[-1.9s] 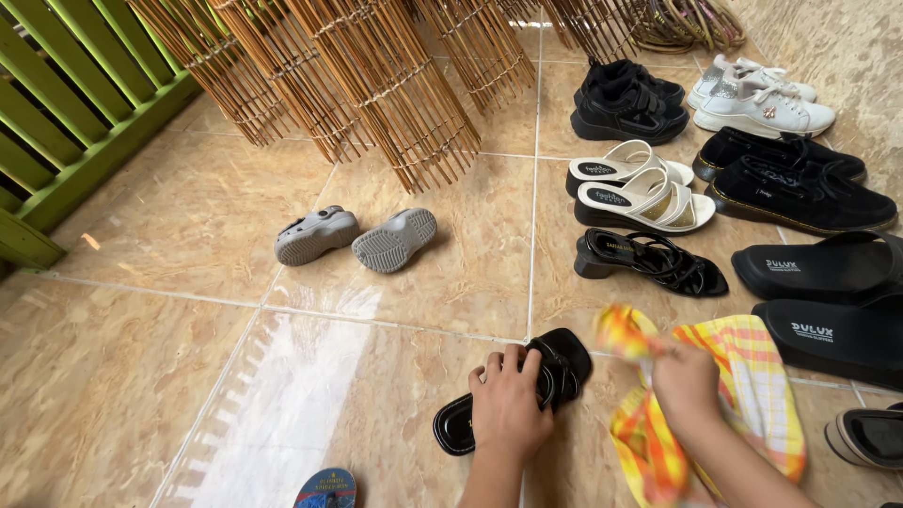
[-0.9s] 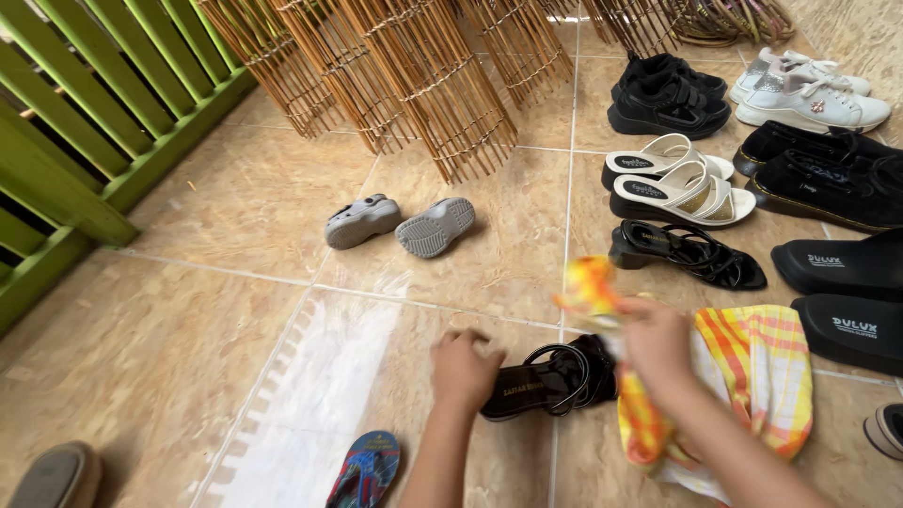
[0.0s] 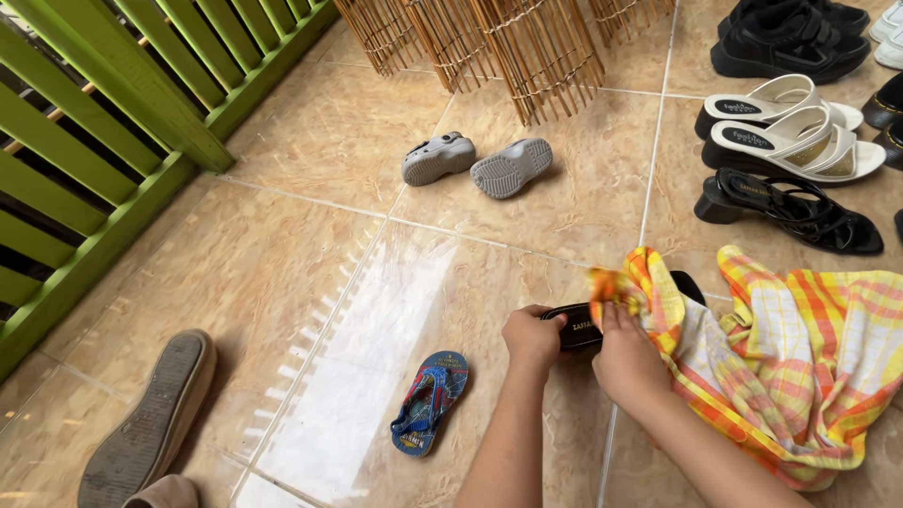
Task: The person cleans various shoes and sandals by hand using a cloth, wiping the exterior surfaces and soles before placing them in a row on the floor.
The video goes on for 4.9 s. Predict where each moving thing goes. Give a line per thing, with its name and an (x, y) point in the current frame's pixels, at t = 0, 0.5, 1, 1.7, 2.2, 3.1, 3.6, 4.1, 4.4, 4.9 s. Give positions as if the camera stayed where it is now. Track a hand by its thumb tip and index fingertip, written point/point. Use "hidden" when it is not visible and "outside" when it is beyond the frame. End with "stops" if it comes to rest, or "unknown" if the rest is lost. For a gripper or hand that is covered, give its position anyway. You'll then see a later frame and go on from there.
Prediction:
black strappy heeled sandal: (593, 322) (606, 317) (689, 244) (804, 288) (785, 271) (781, 265) (776, 260) (790, 260) stops
yellow and orange plaid cloth: (762, 360) (763, 358) (531, 350) stops
left hand: (562, 318)/(556, 315) (583, 355)/(561, 308) (639, 296)/(618, 254) (743, 300)/(754, 254) (730, 269)/(740, 211) (720, 268)/(728, 188) (680, 250)/(632, 159) (538, 259)/(467, 175) (405, 284)/(324, 210) (213, 361)/(130, 323)
right hand: (614, 356)/(622, 306) (719, 338)/(749, 299) (711, 342)/(691, 353) (854, 313)/(878, 295) (828, 301)/(867, 280) (833, 288)/(856, 262) (822, 248)/(852, 213) (707, 223)/(732, 189) (612, 222)/(636, 186) (414, 236)/(435, 198)

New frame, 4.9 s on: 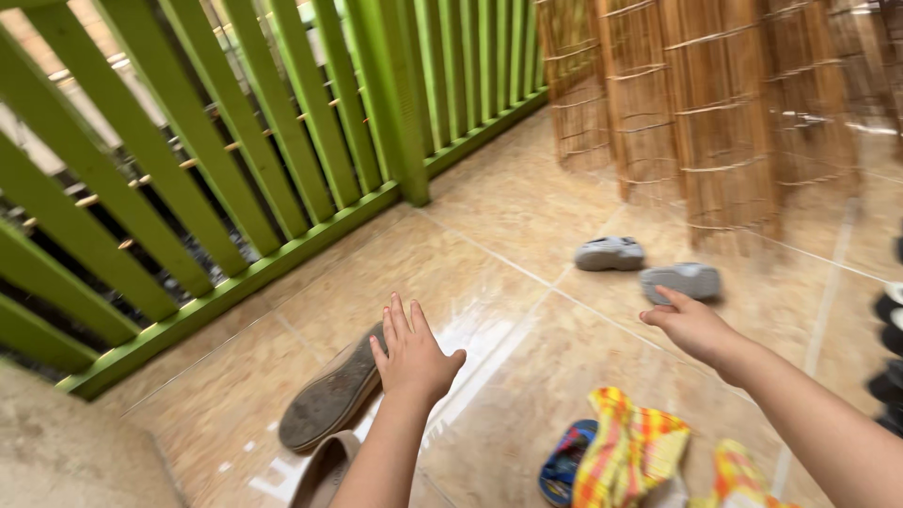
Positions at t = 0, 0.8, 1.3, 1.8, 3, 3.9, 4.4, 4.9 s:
yellow and orange plaid cloth: (649, 459) (649, 459) (649, 459) outside outside outside outside outside
beige suede loafer: (336, 392) (347, 367) (509, 356) (673, 357) outside outside outside outside
left hand: (463, 355)/(410, 301) (355, 389)/(319, 340) (521, 387)/(491, 338) (705, 402)/(640, 343) outside outside outside outside
right hand: (645, 315)/(660, 289) (403, 339)/(407, 308) (564, 360)/(569, 329) (733, 448)/(712, 423) outside outside outside outside

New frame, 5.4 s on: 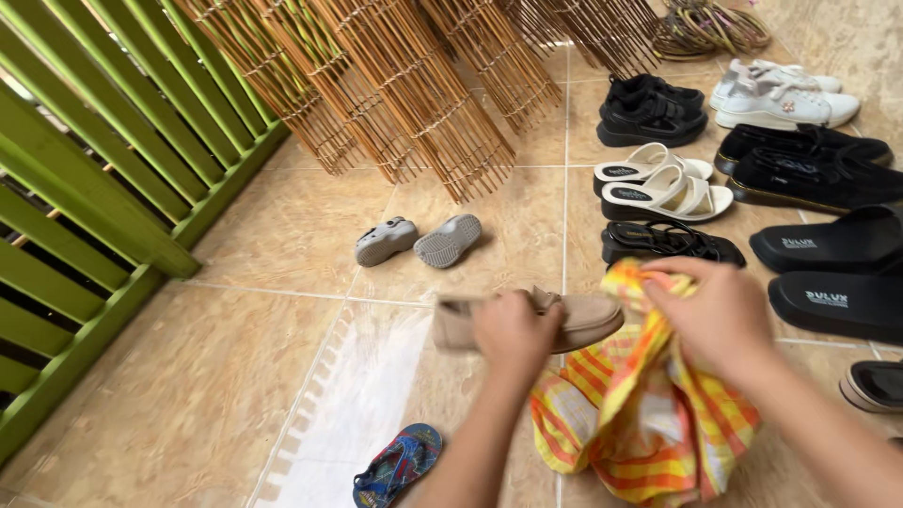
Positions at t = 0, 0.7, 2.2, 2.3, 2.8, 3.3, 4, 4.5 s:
yellow and orange plaid cloth: (652, 402) (613, 421) (628, 396) (619, 406) (594, 407) (618, 410) (699, 355) (702, 323)
beige suede loafer: (529, 322) (534, 343) (522, 359) (493, 362) (446, 395) (443, 397) (451, 343) hidden
left hand: (561, 313)/(528, 323) (555, 305)/(577, 304) (543, 337)/(517, 313) (511, 339)/(491, 328) (451, 362)/(427, 358) (441, 393)/(403, 375) (653, 297)/(615, 256) (673, 266)/(660, 246)
right hand: (642, 293)/(644, 276) (594, 366)/(575, 332) (648, 334)/(625, 306) (629, 347)/(612, 318) (550, 360)/(543, 323) (556, 401)/(545, 394) (743, 265)/(758, 260) (724, 244)/(725, 242)

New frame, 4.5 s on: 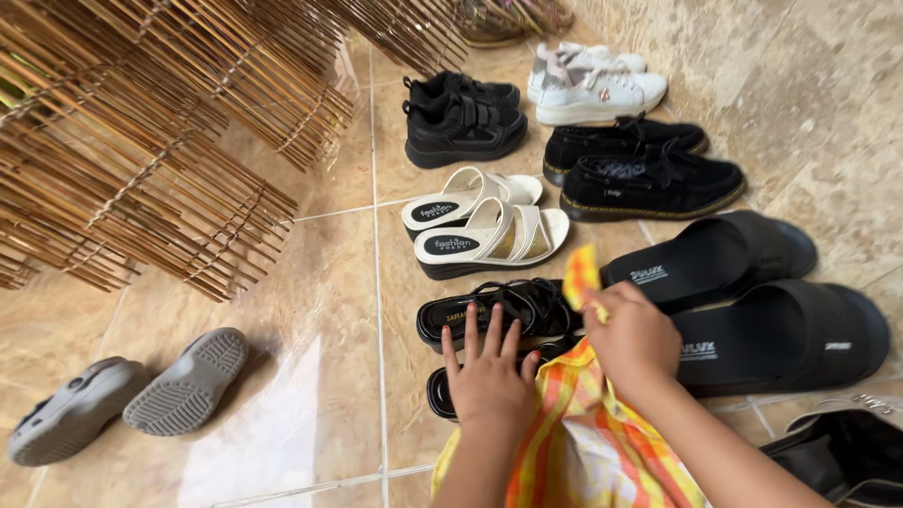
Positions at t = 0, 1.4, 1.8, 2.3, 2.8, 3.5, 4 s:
yellow and orange plaid cloth: (586, 430) (593, 428) (579, 434) (574, 431) (580, 440) (569, 440) (549, 436)
left hand: (533, 354)/(514, 320) (537, 359)/(517, 323) (536, 358)/(516, 322) (537, 358)/(517, 322) (528, 356)/(517, 319) (518, 356)/(513, 319) (483, 352)/(468, 308)
right hand: (588, 308)/(590, 300) (595, 328)/(593, 322) (580, 361)/(575, 355) (559, 348)/(550, 341) (598, 346)/(586, 330) (573, 447)/(543, 411) (511, 372)/(507, 347)

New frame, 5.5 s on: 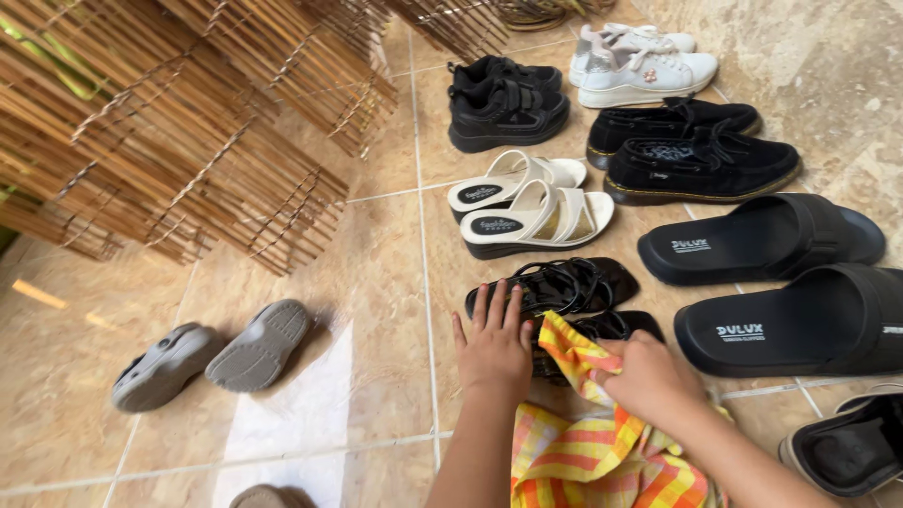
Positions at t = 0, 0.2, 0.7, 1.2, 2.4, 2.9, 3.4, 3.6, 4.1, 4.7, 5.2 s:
yellow and orange plaid cloth: (600, 437) (579, 436) (460, 506) outside outside outside outside outside outside outside outside
beige suede loafer: (271, 498) (271, 498) outside outside outside outside outside outside outside outside outside
left hand: (527, 323)/(515, 285) (513, 336)/(485, 292) outside outside outside outside outside outside outside outside outside
right hand: (595, 378)/(600, 345) (572, 339)/(580, 319) (328, 435)/(326, 400) outside outside outside (312, 484)/outside outside (272, 501)/outside outside (359, 463)/(357, 448)

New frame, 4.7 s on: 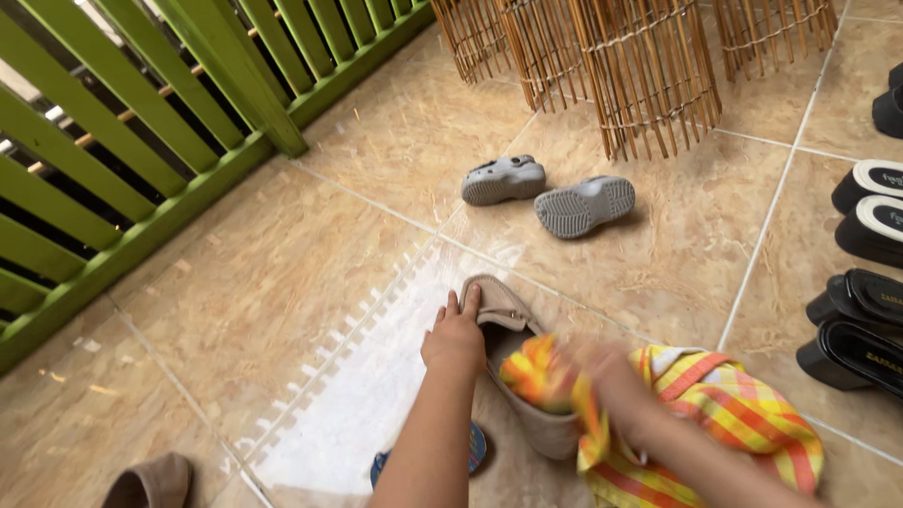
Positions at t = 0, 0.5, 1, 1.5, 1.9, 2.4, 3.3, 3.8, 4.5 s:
yellow and orange plaid cloth: (691, 421) (698, 452) (727, 461) (716, 484) (700, 469) (703, 444) (712, 449) (726, 445) (739, 457)
beige suede loafer: (519, 364) (515, 357) (545, 348) (568, 324) (526, 367) (550, 363) (559, 371) (565, 363) (568, 359)
left hand: (466, 344)/(475, 284) (592, 416)/(548, 396) (612, 332)/(628, 335) (607, 324)/(611, 320) (522, 428)/(527, 423) (561, 389)/(580, 372) (617, 402)/(595, 353) (608, 389)/(615, 364) (613, 389)/(619, 366)
right hand: (562, 350)/(558, 361) (696, 333)/(682, 322) (694, 452)/(646, 387) (690, 397)/(651, 366) (708, 382)/(680, 366) (725, 346)/(702, 328) (677, 396)/(612, 339) (676, 382)/(639, 354) (640, 348)/(613, 310)

